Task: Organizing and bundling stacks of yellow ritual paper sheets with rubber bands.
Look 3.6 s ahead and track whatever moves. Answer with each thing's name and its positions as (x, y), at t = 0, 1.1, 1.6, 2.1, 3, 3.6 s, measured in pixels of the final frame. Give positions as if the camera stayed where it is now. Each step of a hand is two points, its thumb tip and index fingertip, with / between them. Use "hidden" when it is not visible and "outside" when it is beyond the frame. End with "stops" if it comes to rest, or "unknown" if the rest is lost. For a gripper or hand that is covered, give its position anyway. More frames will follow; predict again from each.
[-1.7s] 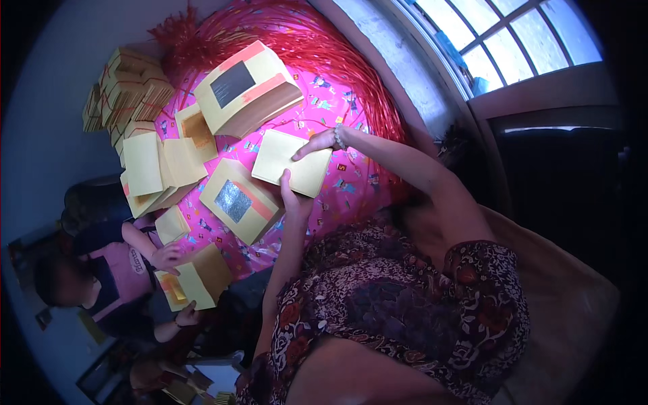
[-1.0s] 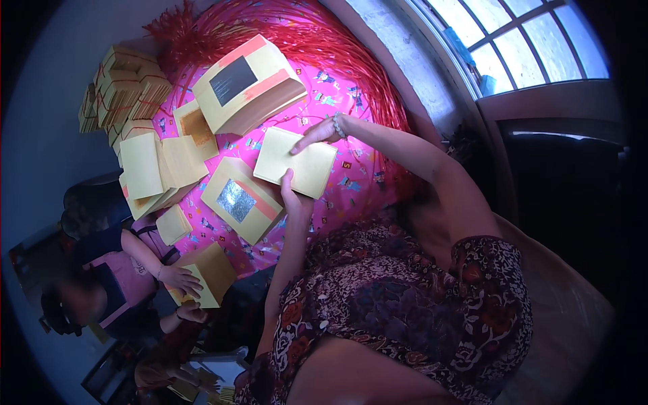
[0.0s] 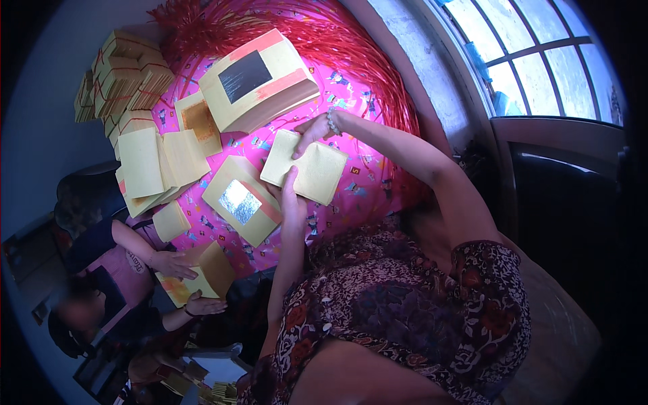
stack of folded yellow paper: (305, 167) (298, 165) (295, 172) (289, 175) (296, 172) (297, 164)
left hand: (293, 166)/(279, 163) (246, 140)/(245, 136) (267, 135)/(282, 141) (260, 146)/(273, 151) (257, 141)/(270, 142) (251, 166)/(248, 151)
right hand: (295, 157)/(289, 153) (360, 122)/(354, 122) (343, 162)/(321, 157) (337, 164)/(318, 160) (359, 128)/(359, 123) (366, 69)/(368, 67)

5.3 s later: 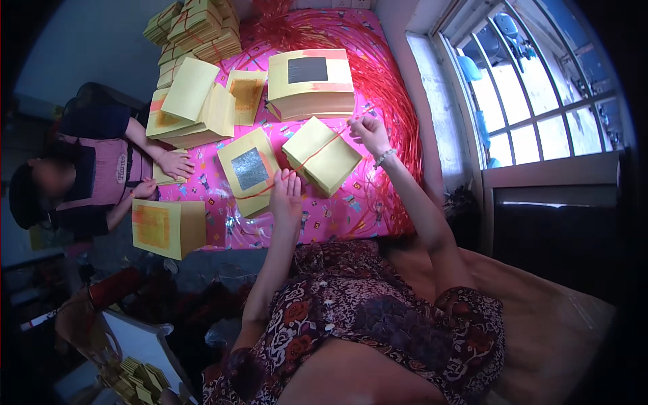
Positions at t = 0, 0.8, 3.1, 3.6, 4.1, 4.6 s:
stack of folded yellow paper: (322, 156) (322, 156) (330, 149) (312, 164) stops
red tying ribbon: (320, 151) (326, 167) (276, 149) (293, 167) (316, 139) (285, 150)
left hand: (273, 173)/(279, 167) (296, 190)/(302, 185) (275, 138)/(286, 136) (287, 167)/(293, 166) (305, 159)/(307, 150) (317, 149)/(314, 151)
right hand: (352, 119)/(350, 126) (332, 141)/(333, 146) (337, 118)/(333, 120) (327, 145)/(326, 145) (315, 138)/(317, 137) (302, 148)/(302, 146)

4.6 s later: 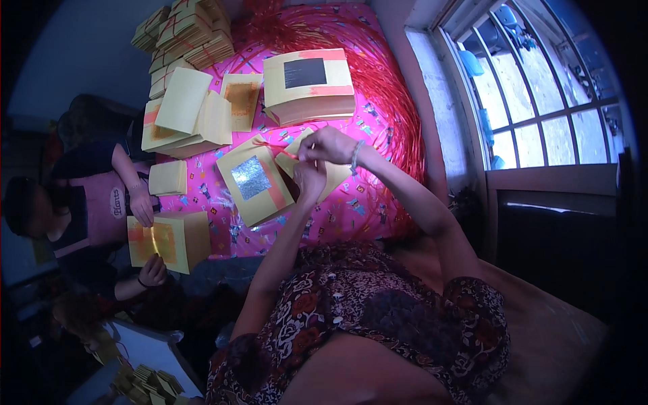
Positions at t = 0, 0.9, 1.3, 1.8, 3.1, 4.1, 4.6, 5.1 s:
stack of folded yellow paper: (322, 170) (322, 170) (322, 170) (322, 170) (322, 170) (306, 176) (316, 177) (327, 161)
red tying ribbon: (287, 152) (295, 163) (296, 162) (316, 161) (313, 161) (299, 174) (307, 182) (326, 162)
left hand: (322, 152)/(318, 154) (320, 153)/(321, 150) (316, 153)/(319, 150) (301, 147)/(307, 143) (288, 127)/(292, 131) (302, 137)/(301, 143) (296, 147)/(302, 152) (289, 137)/(298, 139)
right hand: (309, 155)/(308, 152) (327, 155)/(325, 155) (330, 138)/(330, 143) (330, 187)/(329, 193) (345, 198)/(342, 203) (332, 193)/(330, 200) (357, 185)/(355, 194) (371, 158)/(368, 158)

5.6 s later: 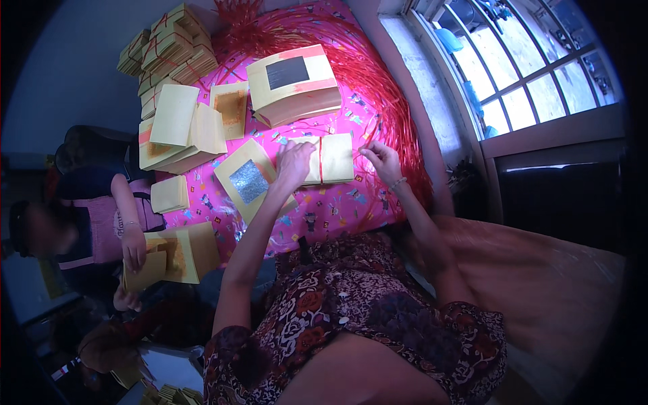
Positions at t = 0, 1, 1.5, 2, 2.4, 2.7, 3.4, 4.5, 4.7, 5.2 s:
red tying ribbon: (321, 159) (342, 150) (348, 155) (345, 156) (340, 161) (340, 160) (346, 157) (356, 160) stops
left hand: (311, 151)/(313, 149) (346, 152)/(347, 150) (343, 154)/(349, 150) (344, 156)/(345, 153) (329, 162)/(327, 161) (327, 160)/(324, 159) (342, 152)/(343, 154) (353, 158)/(352, 157) (352, 162)/(352, 159) (351, 159)/(356, 155)
right hand: (363, 151)/(365, 154) (354, 163)/(357, 161) (349, 152)/(344, 150) (359, 155)/(373, 156) (361, 162)/(370, 164) (360, 162)/(365, 165) (362, 159)/(371, 166) (360, 167)/(362, 167) (361, 163)/(361, 162) (357, 156)/(353, 153)

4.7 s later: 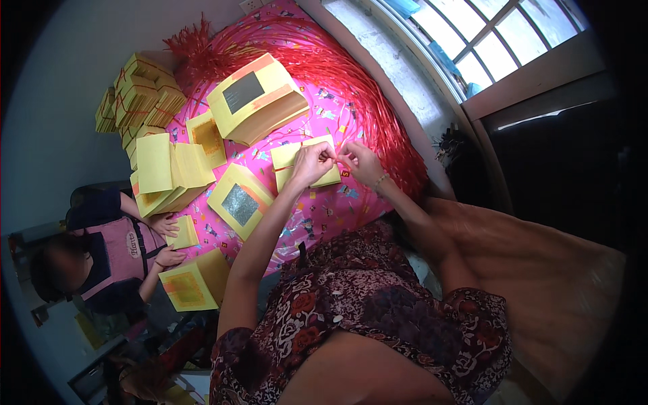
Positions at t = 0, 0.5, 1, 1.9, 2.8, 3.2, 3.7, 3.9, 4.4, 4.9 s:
red tying ribbon: (333, 158) (332, 157) (328, 157) (309, 163) (306, 160) stops
left hand: (332, 159)/(332, 157) (331, 157)/(334, 152) (322, 161)/(322, 158) (286, 158)/(286, 157) (283, 170)/(281, 162) (280, 160)/(270, 152) (298, 153)/(280, 137) (298, 151)/(280, 135) (295, 153)/(271, 140) (297, 157)/(275, 142)
right hand: (342, 157)/(343, 156) (337, 152)/(332, 149) (347, 155)/(349, 150) (331, 143)/(323, 149) (329, 154)/(336, 141) (327, 144)/(341, 127) (309, 151)/(316, 124) (310, 150)/(317, 123) (313, 151)/(317, 122) (314, 154)/(315, 127)

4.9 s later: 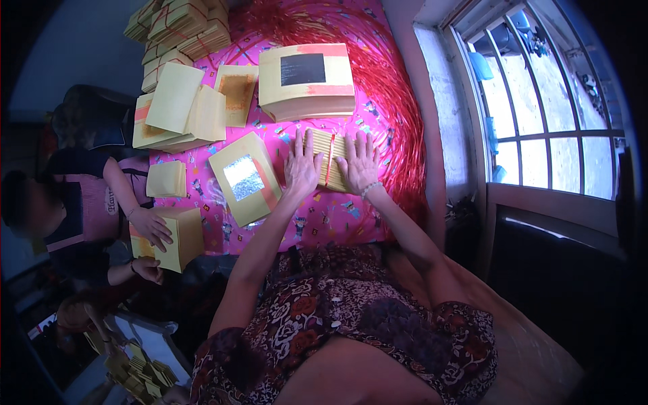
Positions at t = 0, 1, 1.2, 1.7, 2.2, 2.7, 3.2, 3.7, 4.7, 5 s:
stack of folded yellow paper: (331, 160) (325, 158) (328, 164) (224, 42) (234, 45) (224, 50) (224, 56) stops
red tying ribbon: (330, 159) (325, 157) (327, 163) (216, 47) (241, 44) (223, 46) stops
left hand: (321, 154)/(307, 130) (317, 180)/(298, 160) (319, 190)/(296, 169) (252, 92)/(238, 81) (246, 71)/(247, 70) (246, 77)/(243, 76) (241, 175)/(239, 168) (262, 217)/(235, 194) (268, 210)/(258, 195) (261, 205)/(255, 199)
right hand: (338, 159)/(351, 134) (369, 188)/(363, 158) (382, 195)/(373, 161) (283, 31)/(271, 5) (225, 20)/(234, 20) (230, 39)/(230, 32) (288, 152)/(281, 142) (290, 208)/(283, 181) (285, 197)/(287, 190) (279, 189)/(282, 184)

